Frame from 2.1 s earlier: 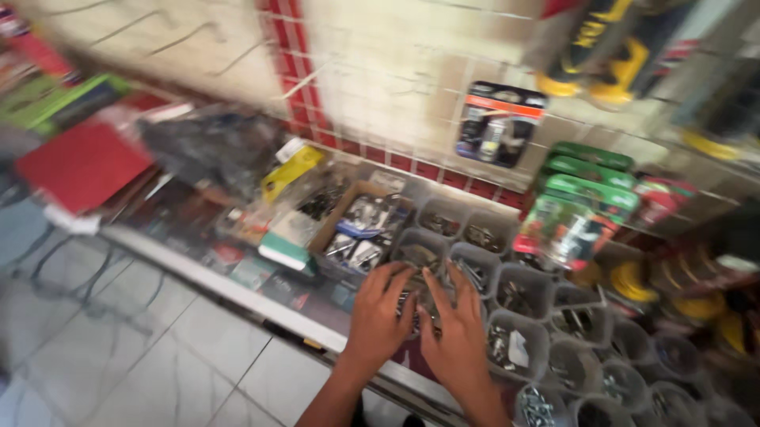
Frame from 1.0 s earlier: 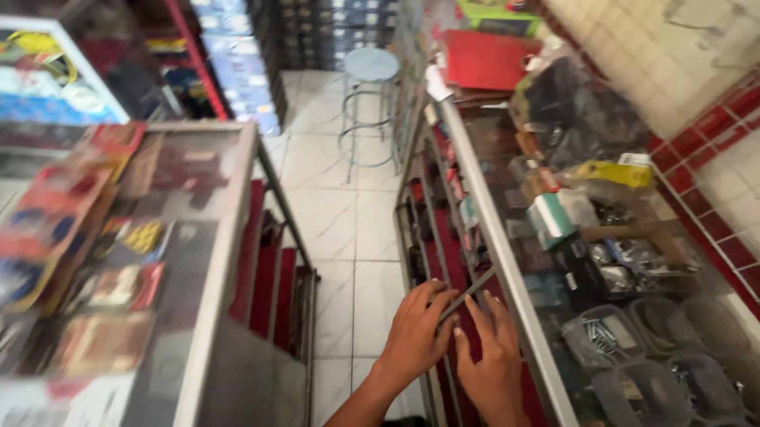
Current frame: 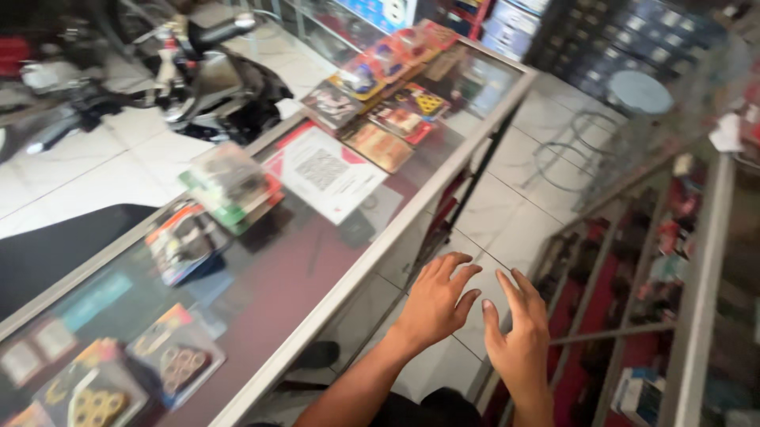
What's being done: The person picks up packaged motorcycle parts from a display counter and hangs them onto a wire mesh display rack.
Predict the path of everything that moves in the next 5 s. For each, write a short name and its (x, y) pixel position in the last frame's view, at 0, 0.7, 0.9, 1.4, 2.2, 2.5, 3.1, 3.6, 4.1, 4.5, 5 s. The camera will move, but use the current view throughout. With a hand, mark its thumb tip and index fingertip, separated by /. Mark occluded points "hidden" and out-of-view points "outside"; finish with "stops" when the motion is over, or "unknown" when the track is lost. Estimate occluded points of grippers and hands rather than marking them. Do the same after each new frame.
black and orange Osram LED bulb pack: (185, 241) (185, 241) (185, 241) (185, 241) (185, 241) (185, 241) (185, 241) (156, 246) (158, 256) (184, 268) (285, 295)
left hand: (476, 293)/(478, 268) (353, 358)/(342, 329) (304, 382)/(287, 355) (156, 414)/(128, 392) (79, 325)/(44, 311) (68, 295)/(31, 288) (100, 278)/(62, 274) (111, 268)/(98, 270) (120, 271)/(97, 285) (131, 302)/(72, 311) (215, 321)/(226, 315)
right hand: (487, 302)/(500, 270) (372, 347)/(370, 312) (325, 368)/(318, 333) (197, 391)/(183, 357) (126, 327)/(103, 302) (119, 327)/(96, 301) (121, 328)/(97, 293) (131, 315)/(102, 267) (133, 297)/(125, 271) (150, 299)/(145, 253) (256, 306)/(252, 291)

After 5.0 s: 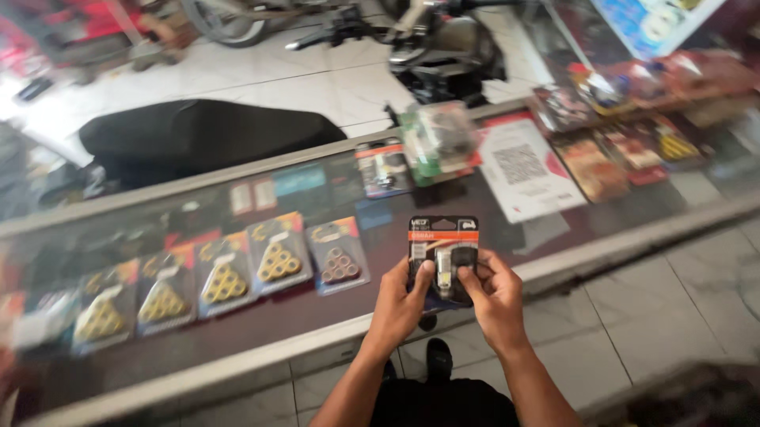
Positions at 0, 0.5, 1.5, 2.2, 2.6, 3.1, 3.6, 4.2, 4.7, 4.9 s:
black and orange Osram LED bulb pack: (443, 261) (528, 312) outside outside outside outside outside outside hidden hidden
left hand: (429, 264)/(433, 262) (537, 313)/(543, 316) outside outside outside outside outside outside unknown
right hand: (462, 268)/(460, 252) (568, 329)/(566, 322) outside outside outside outside outside outside unknown

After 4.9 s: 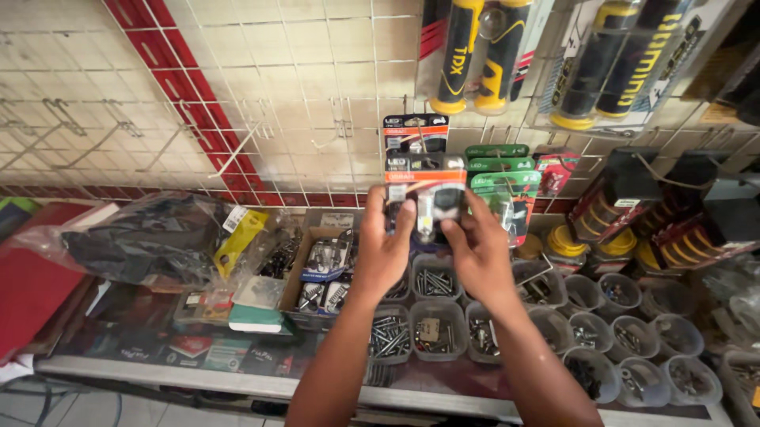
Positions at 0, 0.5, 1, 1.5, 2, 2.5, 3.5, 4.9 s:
black and orange Osram LED bulb pack: (425, 196) (415, 169) (421, 155) (413, 157) (413, 157) (413, 157) hidden hidden
left hand: (413, 202)/(408, 192) (405, 170)/(399, 164) (409, 162)/(394, 153) (406, 174)/(386, 160) (393, 231)/(369, 209) (380, 305)/(360, 284) outside unknown
right hand: (446, 221)/(459, 182) (418, 205)/(450, 158) (417, 189)/(455, 144) (413, 196)/(452, 156) (405, 255)/(432, 209) (392, 325)/(397, 274) outside unknown

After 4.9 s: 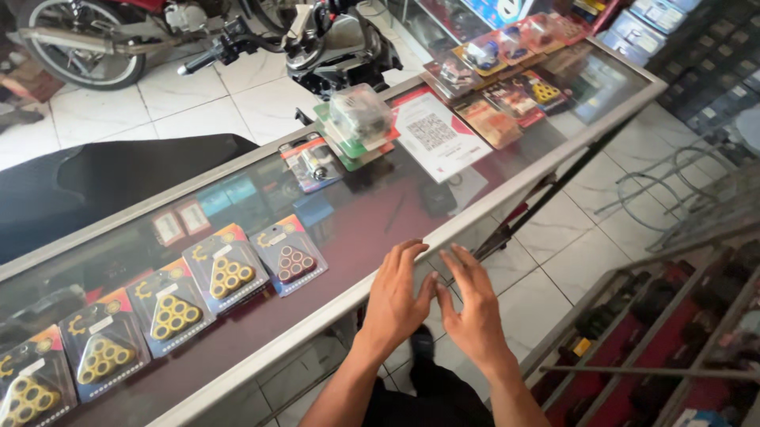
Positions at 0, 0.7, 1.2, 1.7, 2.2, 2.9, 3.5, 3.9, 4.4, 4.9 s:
black and orange Osram LED bulb pack: (311, 163) (311, 163) (311, 163) (311, 163) (298, 154) (336, 152) (431, 209) (547, 254) (704, 286) outside
left hand: (433, 278)/(424, 245) (354, 201)/(339, 185) (309, 160)/(292, 160) (303, 163)/(274, 166) (286, 163)/(279, 157) (319, 154)/(317, 150) (422, 209)/(423, 209) (535, 252)/(542, 255) (689, 281)/(693, 283) outside
right hand: (440, 285)/(443, 250) (357, 208)/(345, 185) (321, 194)/(309, 168) (322, 179)/(315, 166) (322, 178)/(317, 137) (355, 163)/(356, 146) (445, 215)/(448, 207) (566, 260)/(562, 260) (735, 298)/(727, 293) outside

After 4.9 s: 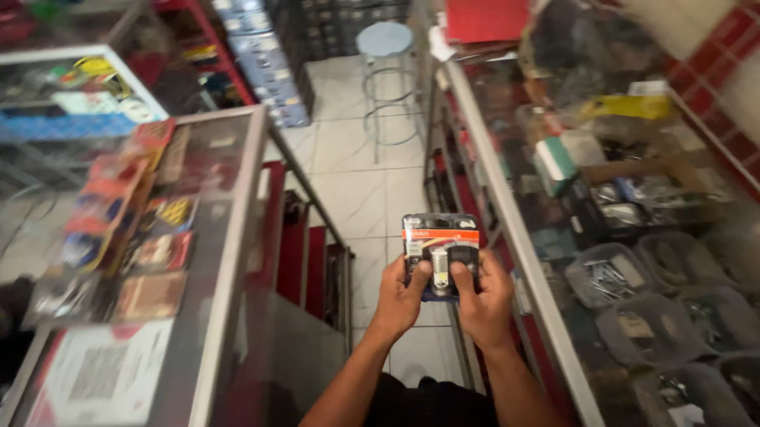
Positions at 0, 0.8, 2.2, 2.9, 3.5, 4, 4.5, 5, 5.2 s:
black and orange Osram LED bulb pack: (441, 256) (578, 186) (718, 182) outside outside outside stops
left hand: (427, 263)/(435, 261) (564, 184)/(572, 195) (681, 173)/(693, 178) outside outside outside outside outside outside
right hand: (455, 265)/(455, 263) (585, 204)/(589, 204) (716, 225)/(735, 225) outside outside outside outside outside outside

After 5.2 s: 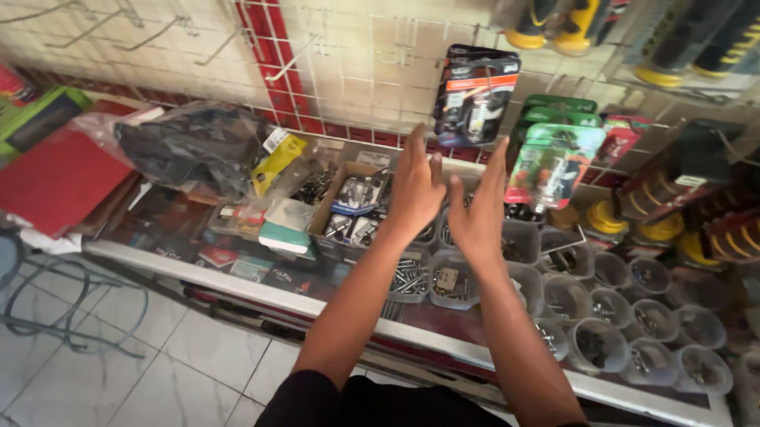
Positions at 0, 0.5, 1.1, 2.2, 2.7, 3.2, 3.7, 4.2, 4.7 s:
left hand: (437, 158)/(420, 124) (403, 256)/(387, 222) (360, 368)/(337, 343) outside unknown
right hand: (455, 178)/(506, 140) (416, 257)/(441, 213) (377, 357)/(365, 325) outside unknown

